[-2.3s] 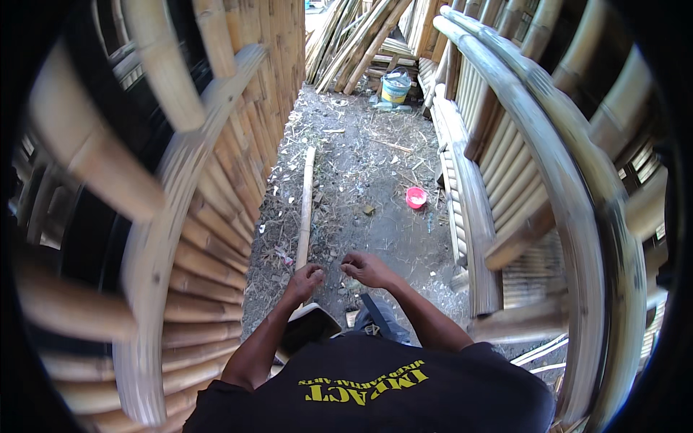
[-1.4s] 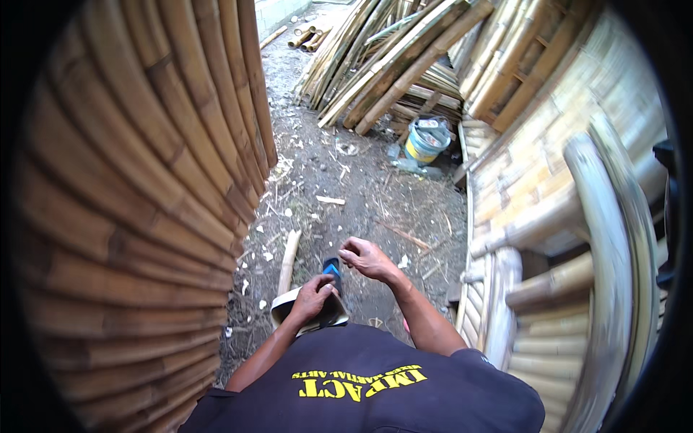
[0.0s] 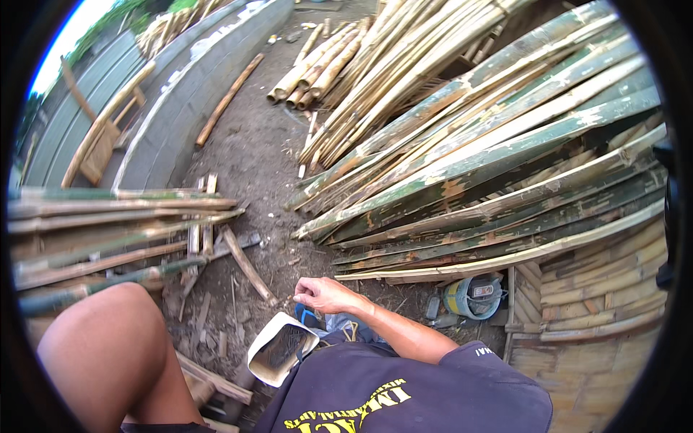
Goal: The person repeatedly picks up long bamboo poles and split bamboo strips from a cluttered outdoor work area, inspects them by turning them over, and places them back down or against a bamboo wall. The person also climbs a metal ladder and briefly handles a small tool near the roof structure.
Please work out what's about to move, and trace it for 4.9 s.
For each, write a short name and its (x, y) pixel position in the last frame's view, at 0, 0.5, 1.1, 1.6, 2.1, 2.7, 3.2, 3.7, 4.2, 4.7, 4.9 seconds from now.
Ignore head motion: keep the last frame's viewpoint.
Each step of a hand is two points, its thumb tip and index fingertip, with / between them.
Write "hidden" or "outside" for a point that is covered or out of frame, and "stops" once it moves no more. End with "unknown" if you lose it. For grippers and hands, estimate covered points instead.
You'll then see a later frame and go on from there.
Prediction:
bundle of wide green split bamboo strips: (487, 152) (487, 152) (487, 152) (487, 152) (574, 160) (556, 105) (540, 132) (535, 133) (540, 148) (583, 194) (598, 199)
right hand: (296, 303)/(300, 298) (400, 149)/(402, 150) (502, 159)/(506, 183) (468, 102)/(500, 133) (524, 153)/(534, 175) (488, 120)/(496, 126) (495, 160)/(501, 182) (535, 142)/(539, 158) (509, 153)/(507, 162) (504, 135)/(522, 165) (511, 109)/(535, 148)

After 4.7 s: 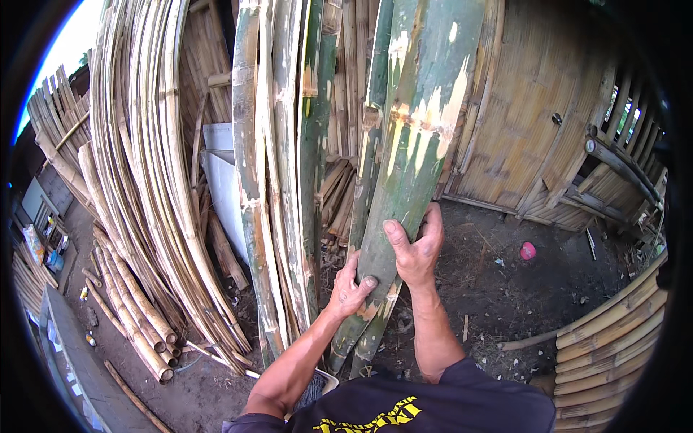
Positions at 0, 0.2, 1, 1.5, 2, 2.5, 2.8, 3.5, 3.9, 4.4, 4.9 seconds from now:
bundle of wide green split bamboo strips: (417, 135) (443, 134) (413, 212) (259, 246) (234, 361) (321, 358) (416, 358) (565, 313) (576, 260) (600, 237) (625, 231)
left hand: (375, 284)/(364, 254) (372, 294)/(378, 284) (336, 409)/(332, 356) (236, 405)/(213, 394) (215, 410)/(195, 380) (261, 407)/(253, 379) (289, 412)/(287, 387) (485, 351)/(473, 332) (543, 279)/(530, 274) (584, 250)/(574, 248) (615, 237)/(609, 235)
right hand: (385, 224)/(406, 209) (407, 227)/(427, 207) unknown

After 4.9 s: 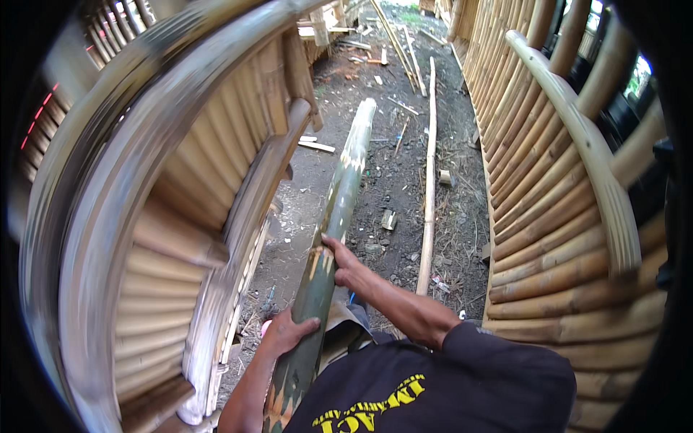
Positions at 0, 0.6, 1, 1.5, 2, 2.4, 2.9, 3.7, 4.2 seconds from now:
bundle of wide green split bamboo strips: (325, 251) (374, 73) (372, 20) outside outside outside outside stops
left hand: (318, 320)/(303, 310) (367, 109)/(350, 111) (372, 46)/(358, 46) (373, 17)/(362, 16) (381, 9)/(372, 10) (386, 11)/(376, 13) outside outside outside
right hand: (322, 232)/(313, 245) (370, 76)/(360, 82) (371, 22)/(363, 26) outside outside outside outside outside outside

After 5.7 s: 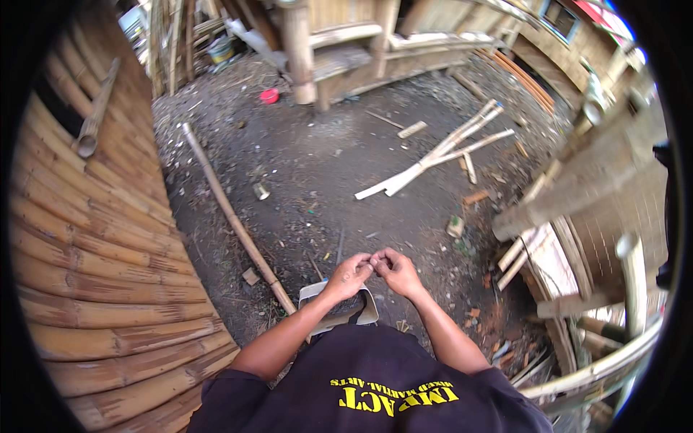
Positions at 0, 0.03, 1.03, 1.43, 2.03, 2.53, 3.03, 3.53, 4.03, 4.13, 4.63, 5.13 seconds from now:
bundle of mottled green split bamboo strips: hidden hidden hidden hidden hidden (183, 25) (183, 25) (183, 25) (183, 25) (183, 25) (191, 6) (193, 3)
left hand: (374, 266)/(374, 257) (360, 255)/(360, 246) (203, 148)/(205, 151) (164, 105)/(166, 108) (168, 72)/(169, 75) (159, 55)/(159, 56) (147, 58)/(147, 60) (147, 50)/(148, 51) (160, 31)/(158, 25) (160, 31)/(160, 26) (161, 27)/(164, 24) (177, 17)/(179, 18)
right hand: (378, 262)/(378, 259) (363, 251)/(364, 249) (206, 118)/(209, 122) (188, 96)/(191, 99) (172, 57)/(173, 60) (166, 54)/(168, 56) (149, 53)/(151, 54) (160, 38)/(160, 38) (174, 27)/(180, 25) (174, 25)/(181, 24) (179, 18)/(182, 17) (175, 17)/(181, 17)

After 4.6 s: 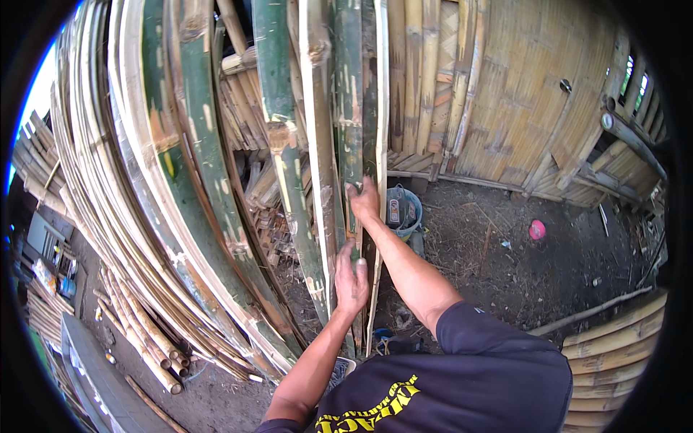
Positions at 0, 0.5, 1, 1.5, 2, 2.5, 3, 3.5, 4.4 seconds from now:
bundle of mottled green split bamboo strips: (351, 130) (363, 120) (362, 108) (381, 111) (443, 98) (440, 129) (462, 127) (451, 131) (422, 143)
narrow pale split bamboo strip: hidden hidden hidden hidden (394, 114) (394, 114) (394, 114) (321, 167) (327, 151)
left hand: (362, 260)/(352, 241) (314, 187)/(304, 190) (311, 194)/(291, 211) (376, 195)/(360, 201) (419, 190)/(393, 173) (441, 194)/(400, 169) (428, 198)/(401, 178) (345, 211)/(314, 201) (349, 225)/(324, 207)
right hand: (348, 187)/(359, 181) (377, 190)/(368, 184) (370, 189)/(361, 178) (425, 201)/(405, 189) (453, 164)/(431, 151) (474, 75)/(464, 77) (475, 122)/(463, 117) (474, 141)/(483, 135) (429, 154)/(420, 151)

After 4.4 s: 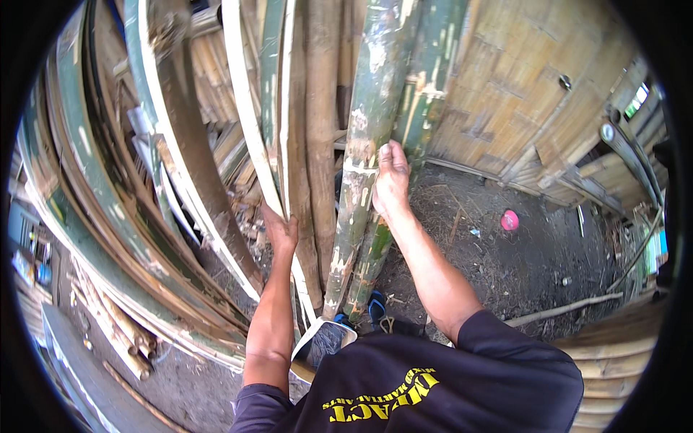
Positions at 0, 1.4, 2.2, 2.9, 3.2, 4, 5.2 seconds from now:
bundle of mottled green split bamboo strips: (379, 130) (371, 166) (555, 302) (598, 265) (606, 255) (621, 252) (650, 234)
narrow pale split bamboo strip: (253, 141) (284, 177) (284, 177) hidden hidden hidden hidden
left hand: (290, 218)/(261, 198) (363, 268)/(349, 250) (461, 385)/(460, 349) (559, 297)/(559, 270) (568, 274)/(574, 251) (600, 250)/(599, 241) (637, 244)/(636, 236)
right hand: (385, 145)/(374, 140) (384, 252)/(376, 231) (486, 367)/(481, 348) (575, 286)/(565, 278) (581, 268)/(573, 261) (607, 248)/(601, 245) (641, 240)/(637, 240)

